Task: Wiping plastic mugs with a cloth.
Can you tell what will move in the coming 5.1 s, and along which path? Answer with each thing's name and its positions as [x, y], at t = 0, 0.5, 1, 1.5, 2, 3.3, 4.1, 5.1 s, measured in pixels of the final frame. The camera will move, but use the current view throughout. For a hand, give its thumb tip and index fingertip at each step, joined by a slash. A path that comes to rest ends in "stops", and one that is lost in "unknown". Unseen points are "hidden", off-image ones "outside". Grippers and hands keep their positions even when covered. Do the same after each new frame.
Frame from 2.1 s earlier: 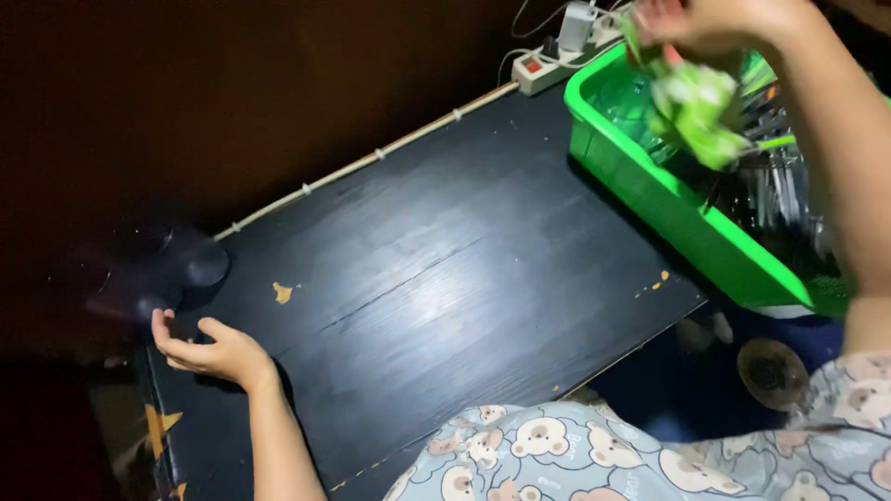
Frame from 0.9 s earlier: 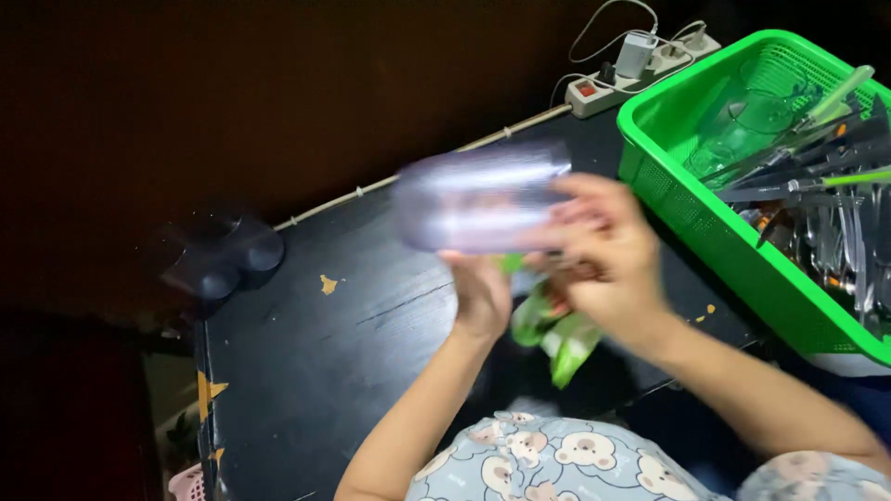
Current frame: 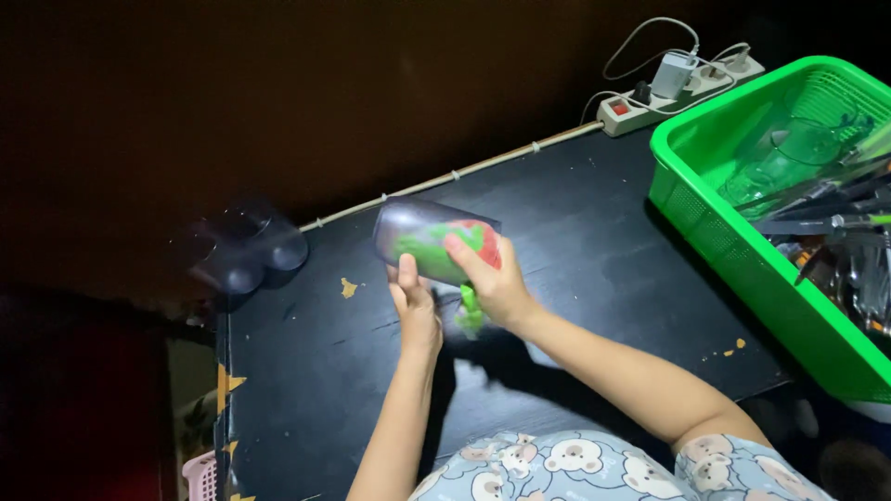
translucent purple plastic mug: [434, 244] [428, 276] [368, 279] [438, 274] [422, 271] [453, 273] [443, 269] [465, 275]
green patterned cloth: [452, 260] [439, 293] [464, 305] [478, 306] [470, 313] [488, 296] [462, 290] [492, 285]
left hand: [394, 266]/[411, 244] [387, 278]/[434, 253] [324, 287]/[363, 248] [397, 275]/[404, 242] [402, 278]/[403, 246] [429, 273]/[422, 243] [426, 269]/[423, 242] [432, 271]/[430, 240]
right hand: [443, 263]/[434, 250] [451, 277]/[423, 270] [446, 273]/[433, 262] [455, 268]/[439, 234] [457, 275]/[442, 242] [468, 255]/[457, 231] [459, 273]/[443, 246] [481, 256]/[468, 237]

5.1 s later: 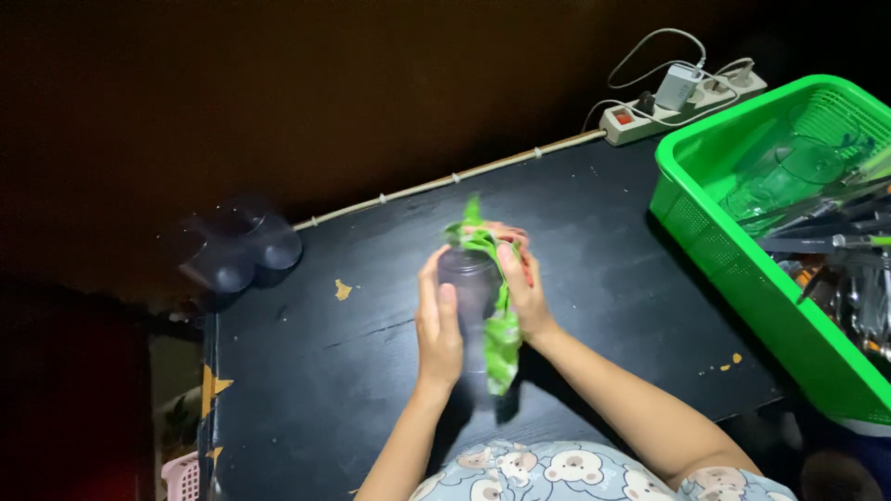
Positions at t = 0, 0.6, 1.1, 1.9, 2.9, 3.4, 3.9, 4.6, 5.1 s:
translucent purple plastic mug: [469, 288] [428, 277] [407, 288] [431, 277] [431, 271] [472, 303] [429, 289] [445, 262] [461, 285]
green patterned cloth: [497, 299] [456, 302] [470, 347] [497, 302] [448, 283] [480, 278] [483, 287] [497, 286] [514, 302]
left hand: [437, 284]/[435, 251] [412, 281]/[413, 250] [381, 291]/[390, 253] [446, 279]/[401, 253] [460, 286]/[416, 252] [497, 320]/[462, 263] [442, 298]/[393, 262] [421, 281]/[388, 253] [482, 295]/[430, 247]
right hand: [486, 270]/[473, 250] [450, 303]/[445, 263] [454, 304]/[448, 269] [472, 255]/[475, 262] [451, 294]/[437, 265] [474, 264]/[457, 254] [492, 242]/[476, 251] [503, 262]/[502, 255] [497, 251]/[513, 220]

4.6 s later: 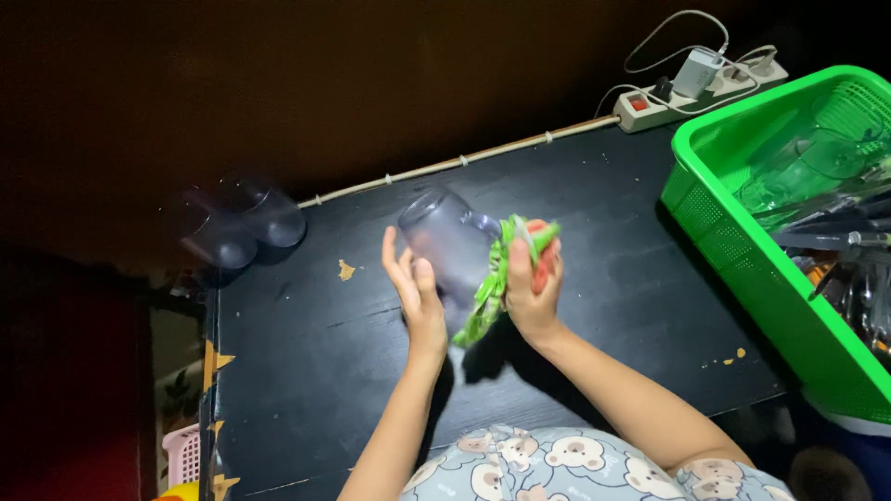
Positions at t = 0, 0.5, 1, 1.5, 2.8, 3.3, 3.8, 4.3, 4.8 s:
translucent purple plastic mug: [451, 245] [467, 269] [484, 285] [475, 286] [428, 274] [482, 286] [430, 248] [450, 257] [447, 264]
green patterned cloth: [504, 271] [521, 287] [530, 285] [538, 283] [451, 306] [529, 279] [458, 297] [523, 237] [450, 229]
left hand: [426, 263]/[393, 234] [488, 279]/[436, 229] [507, 297]/[477, 246] [505, 319]/[452, 247] [373, 250]/[391, 234] [505, 315]/[473, 251] [437, 269]/[453, 263] [449, 269]/[457, 249] [483, 294]/[431, 235]
right hand: [512, 246]/[511, 240] [506, 235]/[523, 203] [495, 238]/[478, 229] [490, 229]/[461, 243] [442, 325]/[436, 305] [513, 242]/[520, 266] [434, 307]/[449, 277] [524, 227]/[516, 216] [471, 322]/[486, 267]

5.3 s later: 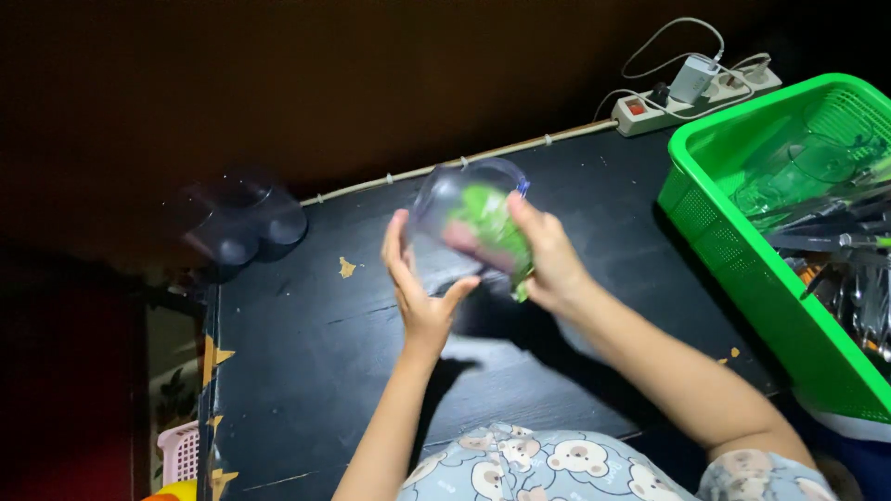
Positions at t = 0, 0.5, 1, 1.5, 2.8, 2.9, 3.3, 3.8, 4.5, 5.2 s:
translucent purple plastic mug: [466, 220] [429, 260] [427, 263] [352, 251] [425, 253] [411, 254] [409, 255] [470, 296] [447, 276] [453, 258]
green patterned cloth: [491, 230] [436, 264] [411, 257] [463, 250] [445, 256] [433, 259] [451, 286] [475, 267] [495, 286] [482, 303]
left hand: [472, 274]/[424, 238] [405, 270]/[439, 247] [410, 268]/[438, 257] [314, 268]/[340, 238] [417, 263]/[399, 226] [406, 264]/[389, 230] [402, 263]/[386, 231] [459, 273]/[452, 248] [390, 262]/[440, 253] [430, 270]/[444, 255]
right hand: [511, 200]/[471, 205] [457, 257]/[420, 249] [415, 316]/[415, 259] [453, 265]/[449, 244] [453, 284]/[460, 233] [431, 302]/[441, 252] [438, 301]/[446, 254] [470, 268]/[465, 251] [483, 239]/[477, 245] [505, 273]/[500, 276]

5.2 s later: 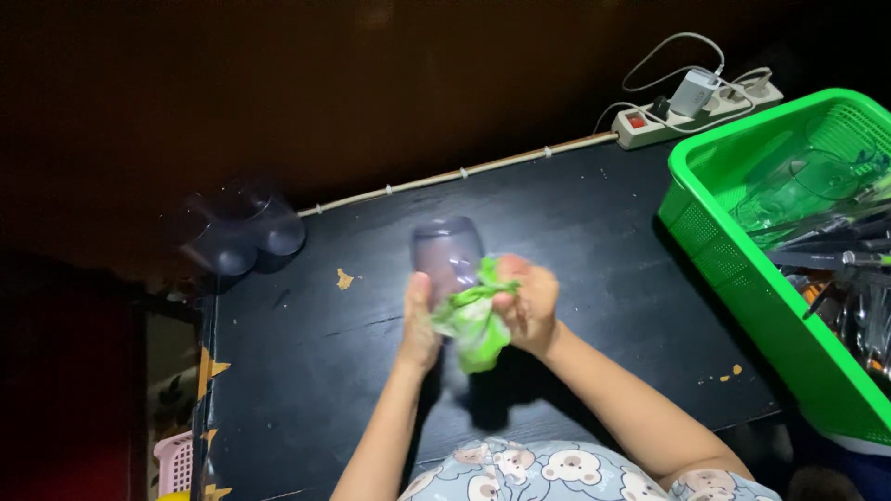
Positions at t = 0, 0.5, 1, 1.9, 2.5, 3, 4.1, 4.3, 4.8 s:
translucent purple plastic mug: [450, 267] [465, 288] [432, 281] [427, 270] [424, 272] hidden [459, 288] [444, 285] [445, 286]
green patterned cloth: [476, 315] [496, 270] [468, 264] [401, 255] [435, 290] [431, 270] [482, 221] [478, 248] [483, 286]
left hand: [425, 279]/[440, 264] [422, 273]/[466, 263] [402, 270]/[458, 253] [396, 280]/[432, 256] [384, 278]/[426, 261] [409, 277]/[442, 251] [410, 274]/[406, 240] [414, 268]/[413, 233] [420, 280]/[409, 236]
right hand: [500, 285]/[496, 287] [507, 242]/[478, 221] [484, 218]/[500, 199] [403, 332]/[399, 279] [428, 320]/[428, 277] [436, 285]/[433, 240] [488, 242]/[484, 235] [485, 260]/[480, 241] [469, 277]/[461, 269]

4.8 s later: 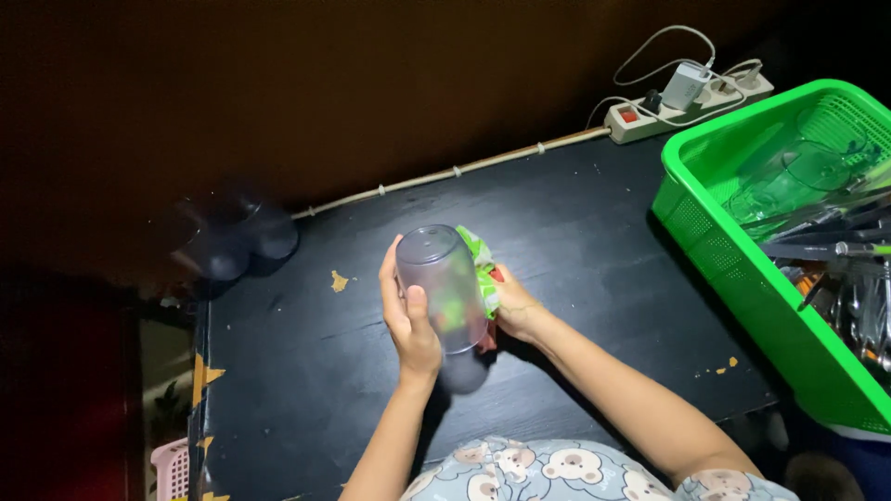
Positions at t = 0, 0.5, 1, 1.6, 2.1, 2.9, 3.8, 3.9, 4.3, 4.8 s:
translucent purple plastic mug: [441, 287] [408, 277] [432, 275] [435, 290] [431, 288] [421, 264] [442, 272] [442, 271] [443, 250] [415, 267]
green patterned cloth: [479, 285] [476, 275] [475, 280] [448, 258] [478, 314] [490, 317] [520, 157] [483, 183] [477, 262] [415, 270]
left hand: [416, 282]/[404, 237] [382, 291]/[375, 248] [423, 279]/[392, 243] [427, 276]/[413, 241] [385, 281]/[393, 240] [434, 275]/[408, 242] [390, 267]/[436, 251] [393, 267]/[436, 252] [402, 264]/[389, 241] [381, 271]/[374, 248]
right hand: [465, 277]/[457, 268] [463, 296]/[464, 273] [463, 284]/[460, 270] [444, 303]/[434, 268] [472, 255]/[465, 265] [463, 290]/[467, 272] [499, 173]/[520, 156] [470, 217]/[491, 187] [431, 311]/[414, 260] [421, 305]/[400, 268]

